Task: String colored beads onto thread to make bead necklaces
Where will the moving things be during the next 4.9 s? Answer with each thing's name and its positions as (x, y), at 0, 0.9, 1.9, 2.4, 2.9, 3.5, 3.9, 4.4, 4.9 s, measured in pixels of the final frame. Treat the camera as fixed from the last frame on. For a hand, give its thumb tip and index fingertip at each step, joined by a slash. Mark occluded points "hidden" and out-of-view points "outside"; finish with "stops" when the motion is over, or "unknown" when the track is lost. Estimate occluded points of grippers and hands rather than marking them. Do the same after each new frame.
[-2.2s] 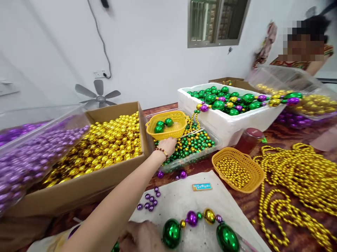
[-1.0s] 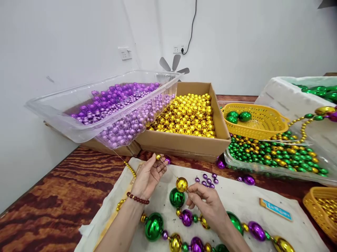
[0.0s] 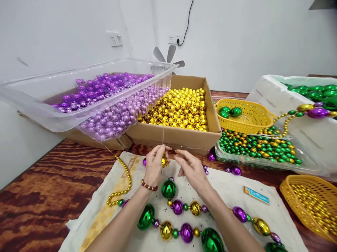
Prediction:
long beading needle: (163, 139) (160, 151) (174, 149) (174, 148) (180, 154) (172, 162) (171, 159) (172, 139) (199, 143)
large gold bead: (164, 162) (165, 165) hidden hidden (176, 165) (177, 171) (175, 167) (167, 165) (161, 172)
small green bead: hidden hidden hidden hidden (161, 140) (156, 147) (161, 151) hidden hidden
left hand: (167, 148)/(171, 150) (162, 151)/(167, 152) (242, 144)/(242, 148) (245, 148)/(242, 145) (175, 139)/(179, 135) (157, 145)/(158, 143) (162, 150)/(164, 145) (174, 151)/(177, 152) (179, 159)/(181, 165)
right hand: (177, 159)/(174, 151) (170, 173)/(170, 173) (188, 180)/(184, 179) (191, 180)/(187, 179) (191, 175)/(189, 177) (187, 177)/(186, 183) (185, 172)/(182, 172) (181, 162)/(180, 151) (188, 149)/(185, 151)

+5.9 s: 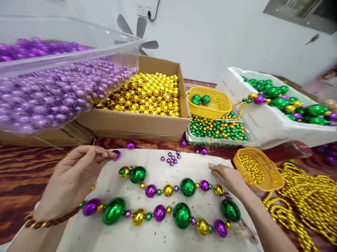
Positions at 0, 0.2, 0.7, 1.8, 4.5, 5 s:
green, gold and purple bead necklace: (168, 190) (172, 192) (150, 197) (137, 227) (143, 219) (133, 216)
pink thread snips: (247, 230) (247, 230) (247, 230) (247, 230) (136, 169) (77, 170)
left hand: (100, 151)/(103, 150) (106, 152)/(108, 152) (121, 167)/(124, 171) (80, 185)/(85, 179) (74, 196)/(78, 195) (75, 196)/(79, 195)
right hand: (217, 171)/(215, 172) (215, 169)/(213, 171) (115, 160)/(113, 165) (57, 172)/(60, 177) (127, 173)/(126, 171) (78, 176)/(87, 170)

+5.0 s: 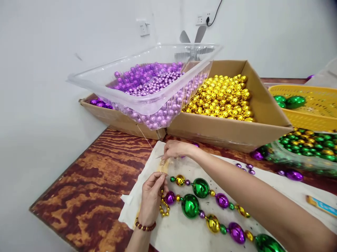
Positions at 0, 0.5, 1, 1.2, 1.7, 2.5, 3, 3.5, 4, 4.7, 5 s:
green, gold and purple bead necklace: (202, 213) (201, 214) (201, 214) (201, 214) (241, 231) outside (322, 251) (293, 240) (290, 241) outside (308, 250)
large gold bead: (180, 181) (180, 181) (180, 181) (180, 181) (187, 176) hidden hidden (289, 199) (267, 202) (307, 217) (288, 206)
small green bead: (173, 179) (173, 179) (173, 179) (173, 179) (184, 173) (321, 184) (308, 190) (298, 195) (304, 201) (315, 211) (294, 197)
pink thread snips: (164, 155) (164, 157) (173, 156) (171, 155) (255, 169) outside stops
left hand: (164, 176)/(165, 176) (165, 176)/(166, 176) (168, 177)/(170, 179) (169, 178)/(170, 179) (181, 168)/(180, 168) (328, 170)/(318, 176) (288, 165)/(281, 166) (283, 169)/(281, 173) (275, 159)/(264, 163) (317, 181)/(304, 187) (297, 172)/(290, 177)
right hand: (164, 161)/(166, 157) (165, 156)/(169, 157) (171, 156)/(173, 158) (168, 158)/(170, 160) (260, 176)/(253, 171) outside/(335, 192) (301, 184)/(302, 191) (274, 176)/(258, 173) (277, 180)/(266, 181) (291, 190)/(269, 182) (278, 180)/(268, 182)

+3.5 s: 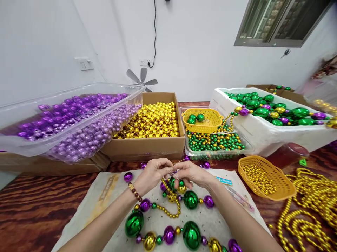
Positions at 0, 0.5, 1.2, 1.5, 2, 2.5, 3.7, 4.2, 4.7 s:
green, gold and purple bead necklace: (179, 217) (181, 219) (185, 221) (184, 219) (182, 218) (181, 218) hidden hidden hidden
large gold bead: (182, 188) (172, 197) (184, 196) (179, 194) (174, 187) (179, 194) (183, 123) hidden hidden
small green bead: (182, 183) (182, 186) (183, 190) (178, 186) (171, 180) (174, 190) (175, 98) hidden hidden
left hand: (175, 169)/(176, 171) (174, 163)/(171, 168) (182, 171)/(181, 177) (177, 168)/(177, 173) (160, 161)/(159, 163) (161, 172)/(163, 165) unknown
right hand: (173, 175)/(169, 177) (177, 177)/(174, 181) (178, 181)/(173, 181) (176, 177)/(175, 181) (189, 183)/(189, 188) (195, 193)/(194, 199) unknown

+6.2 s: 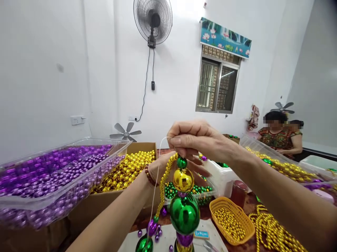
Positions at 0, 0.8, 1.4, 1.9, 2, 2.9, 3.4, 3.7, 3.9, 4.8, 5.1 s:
green, gold and purple bead necklace: (184, 213) (199, 201) (204, 179) (210, 215) (204, 221) outside outside outside outside outside outside
large gold bead: (183, 180) (195, 118) (224, 92) (204, 123) (200, 129) (164, 228) (149, 248) (145, 248) outside outside outside
small green bead: (182, 162) (203, 103) (225, 75) (208, 108) (204, 115) (166, 207) (155, 234) (150, 235) (158, 244) hidden hidden
left hand: (184, 153)/(198, 163) (213, 92)/(223, 105) (214, 63)/(223, 65) (209, 100)/(217, 104) (207, 119)/(208, 117) (172, 211)/(173, 210) (159, 222)/(157, 229) (155, 224)/(153, 230) (163, 231)/(162, 238) outside outside
right hand: (172, 142)/(174, 150) (192, 79)/(202, 87) (241, 19)/(226, 51) (200, 64)/(209, 69) (195, 84)/(195, 91) (166, 199)/(166, 208) (161, 204)/(159, 211) (167, 236)/(162, 247) outside outside outside

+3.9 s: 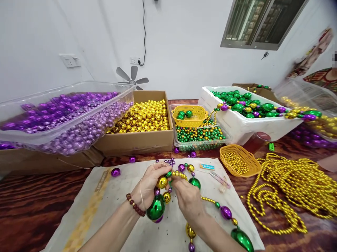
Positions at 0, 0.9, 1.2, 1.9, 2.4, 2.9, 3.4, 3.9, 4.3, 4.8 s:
green, gold and purple bead necklace: (196, 193) (189, 207) (189, 213) (195, 202) (191, 209) (191, 208) (190, 203) stops
large gold bead: (163, 182) (154, 190) (152, 194) (152, 197) (154, 199) (155, 194) (153, 193) (154, 191) (153, 186) (152, 201)
small green bead: (169, 174) hidden hidden (159, 191) (160, 193) (161, 187) (158, 186) (158, 184) (158, 179) (156, 192)
left hand: (173, 167)/(172, 171) (167, 185)/(167, 187) (164, 188)/(166, 192) (164, 177)/(163, 177) (165, 177)/(162, 180) (164, 180)/(159, 181) (160, 177)/(158, 179) (159, 176)/(158, 177) (155, 169)/(152, 171) (162, 174)/(159, 176)
right hand: (177, 187)/(168, 186) (178, 184)/(175, 191) (166, 178)/(165, 188) (173, 179)/(170, 184) (164, 170)/(161, 176) (169, 186)/(168, 191) (163, 178)/(159, 179) (167, 175)/(164, 175) (179, 179)/(178, 181) (173, 180)/(173, 183)

